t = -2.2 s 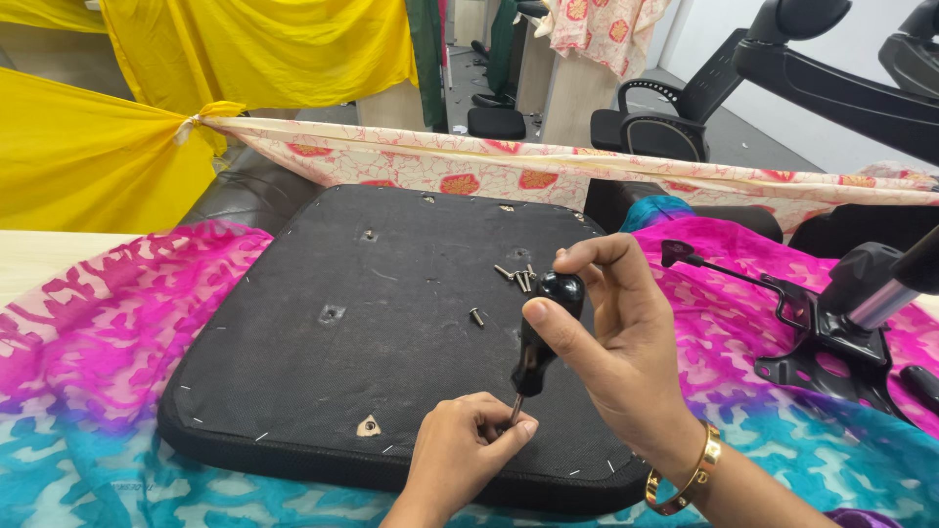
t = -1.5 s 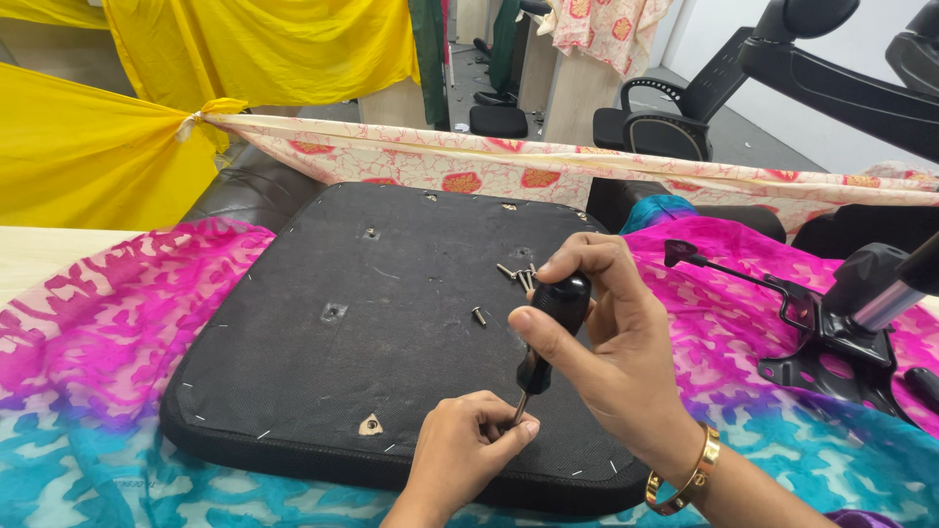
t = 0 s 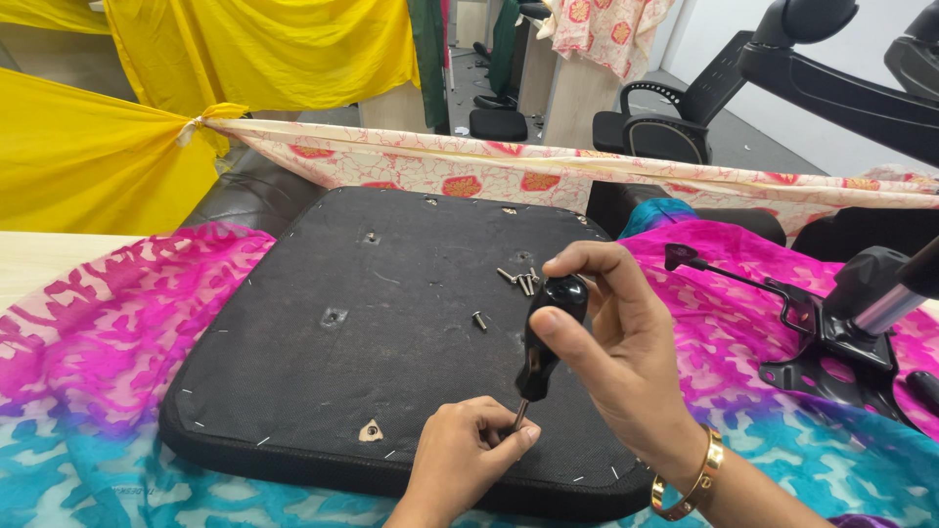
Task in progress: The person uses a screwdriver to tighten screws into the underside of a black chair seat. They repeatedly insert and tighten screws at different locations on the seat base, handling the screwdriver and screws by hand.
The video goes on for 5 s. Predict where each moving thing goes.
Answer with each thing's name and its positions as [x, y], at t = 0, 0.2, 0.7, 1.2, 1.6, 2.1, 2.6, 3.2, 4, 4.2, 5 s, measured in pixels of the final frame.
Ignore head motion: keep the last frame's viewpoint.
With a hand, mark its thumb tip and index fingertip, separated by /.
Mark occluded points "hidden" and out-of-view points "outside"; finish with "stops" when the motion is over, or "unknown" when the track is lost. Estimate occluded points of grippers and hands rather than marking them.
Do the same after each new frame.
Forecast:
right hand: [540, 318]/[553, 265] [569, 316]/[545, 274] [567, 312]/[542, 274] [566, 313]/[554, 274] [571, 311]/[545, 280] [553, 300]/[557, 265] [530, 308]/[539, 283] [560, 299]/[538, 268] [528, 314]/[535, 270] [568, 309]/[541, 272] [541, 307]/[538, 271]

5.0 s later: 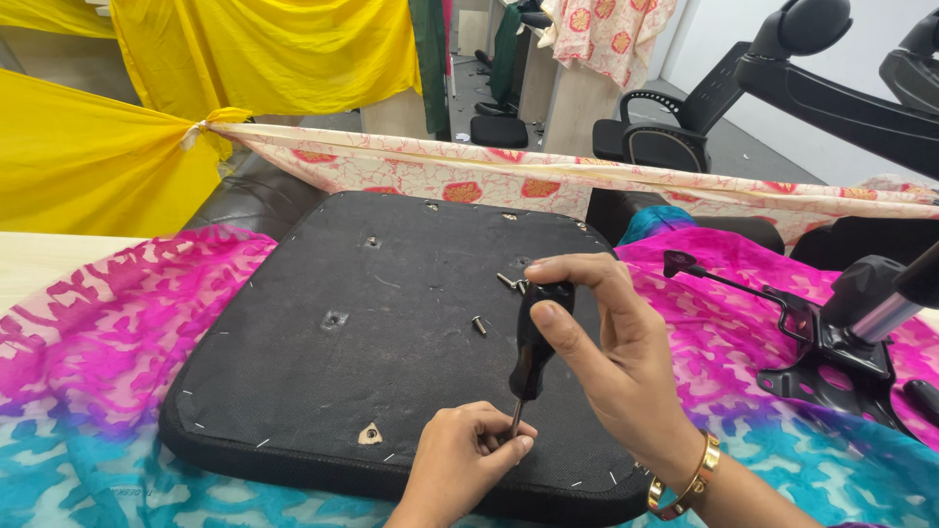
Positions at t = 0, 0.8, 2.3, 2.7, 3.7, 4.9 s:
right hand: [541, 313]/[537, 278] [565, 308]/[536, 282] [517, 323]/[529, 276] [523, 325]/[527, 281] [553, 308]/[522, 276] [552, 301]/[522, 275]

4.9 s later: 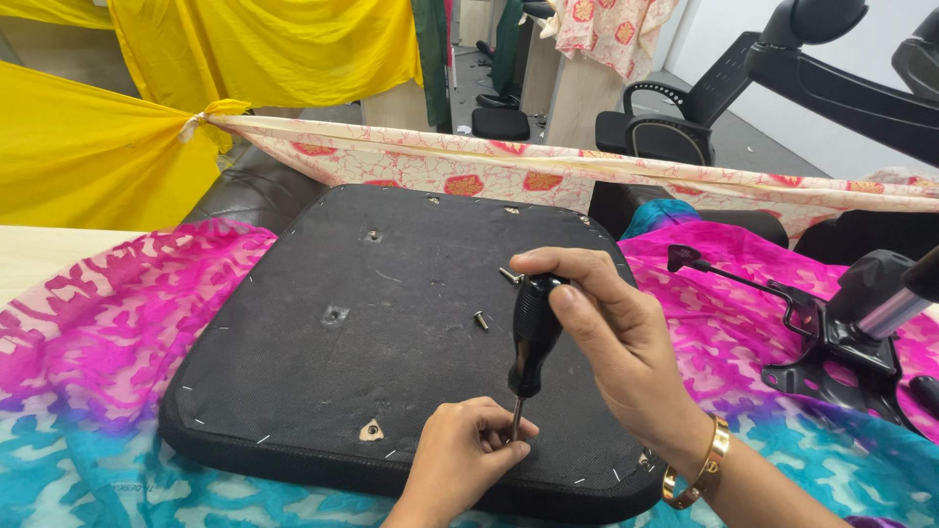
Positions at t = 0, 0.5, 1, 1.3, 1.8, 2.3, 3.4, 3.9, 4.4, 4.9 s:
black-handled screwdriver: [530, 355] [530, 353] [519, 352] [521, 353] [520, 358] [525, 356] [520, 357] [546, 355] [516, 363] [556, 348]
right hand: [556, 295]/[526, 269] [558, 299]/[528, 273] [499, 304]/[511, 273] [533, 297]/[515, 268] [502, 305]/[520, 276] [544, 313]/[514, 270] [520, 325]/[505, 272] [533, 312]/[553, 268] [508, 331]/[512, 280] [558, 276]/[607, 256]

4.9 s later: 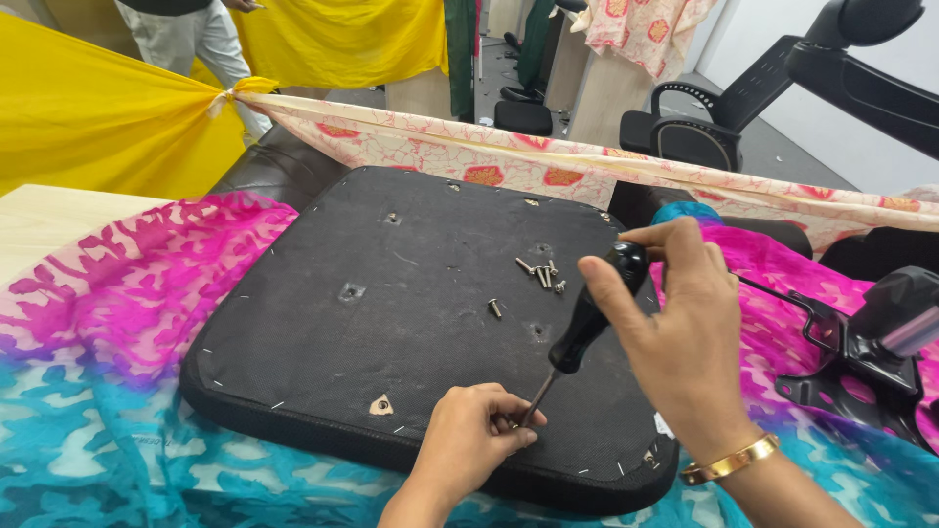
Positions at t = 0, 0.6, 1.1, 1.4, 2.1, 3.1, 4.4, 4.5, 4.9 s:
black-handled screwdriver: [578, 336] [563, 343] [562, 344] [537, 355] [635, 357] [600, 365] [577, 356] stops
left hand: [533, 440]/[540, 422] [536, 444]/[538, 427] [536, 441]/[539, 426] [535, 439]/[537, 427] [536, 441]/[530, 361] [552, 303]/[546, 265] [392, 368]/[387, 387] [386, 377]/[383, 397] [378, 377]/[375, 395]
right hand: [585, 264]/[635, 248] [567, 316]/[564, 247] [543, 315]/[564, 254] [510, 324]/[531, 265] [685, 319]/[713, 322] [643, 348]/[665, 338] [633, 340]/[651, 334] stops

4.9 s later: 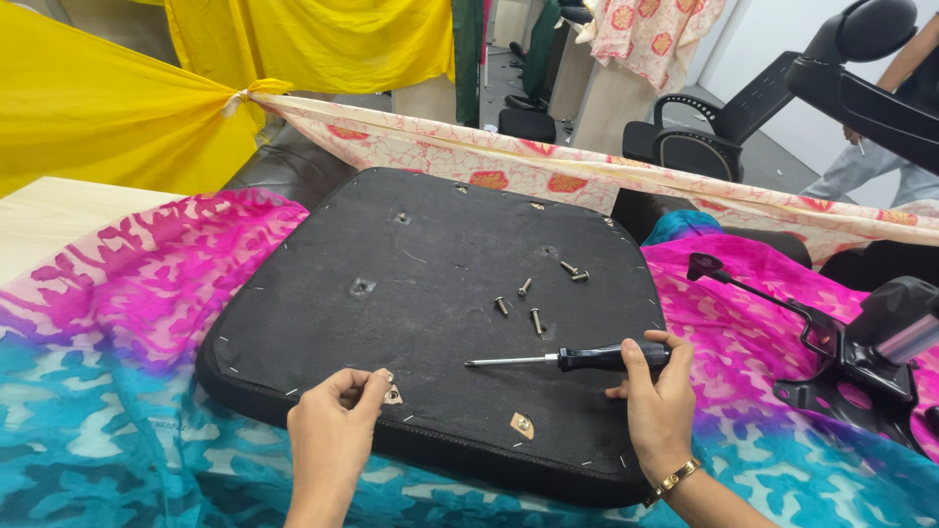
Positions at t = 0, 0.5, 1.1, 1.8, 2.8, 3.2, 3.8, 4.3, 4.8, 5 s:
black-handled screwdriver: [572, 358] [573, 357] [565, 356] [409, 301] [395, 317] [400, 304] [372, 304] [370, 296] [372, 292] [376, 300]
silver screw: [389, 377] [392, 384] [389, 390] [387, 397] [381, 397] hidden hidden hidden hidden hidden
left hand: [383, 369]/[379, 387] [388, 374]/[384, 398] [388, 379]/[384, 383] [403, 394]/[387, 373] [399, 382]/[388, 371] [408, 382]/[405, 377] [409, 378]/[399, 366] [409, 378]/[396, 383] stops
right hand: [629, 342]/[647, 337] [627, 343]/[645, 336] [623, 341]/[643, 325] [403, 276]/[437, 197] [384, 292]/[420, 207] [382, 283]/[414, 198] [324, 303]/[349, 227] [331, 268]/[335, 205] [341, 235]/[347, 187] [332, 250]/[351, 213]

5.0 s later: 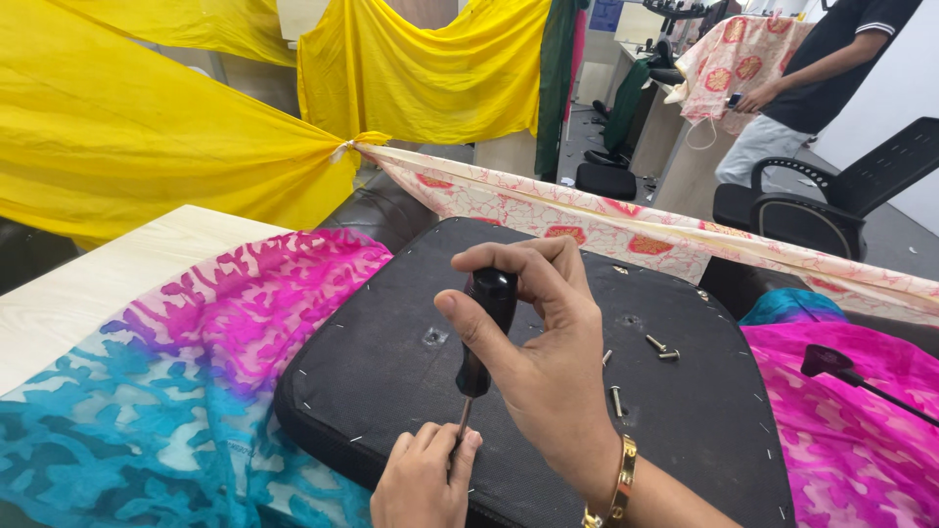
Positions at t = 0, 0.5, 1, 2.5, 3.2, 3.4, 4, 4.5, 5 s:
left hand: [477, 435]/[462, 438] [473, 439]/[461, 439] [470, 438]/[458, 436] [474, 434]/[460, 431] [474, 435]/[459, 431] [477, 428]/[447, 435] [468, 433]/[444, 434] [467, 435]/[445, 445] [475, 435]/[454, 435]
right hand: [442, 304]/[461, 269] [441, 306]/[450, 266] [451, 288]/[451, 251] [494, 305]/[468, 252] [474, 288]/[444, 260] [456, 294]/[453, 270] [468, 298]/[467, 254] [477, 288]/[448, 258] [501, 275]/[471, 260]

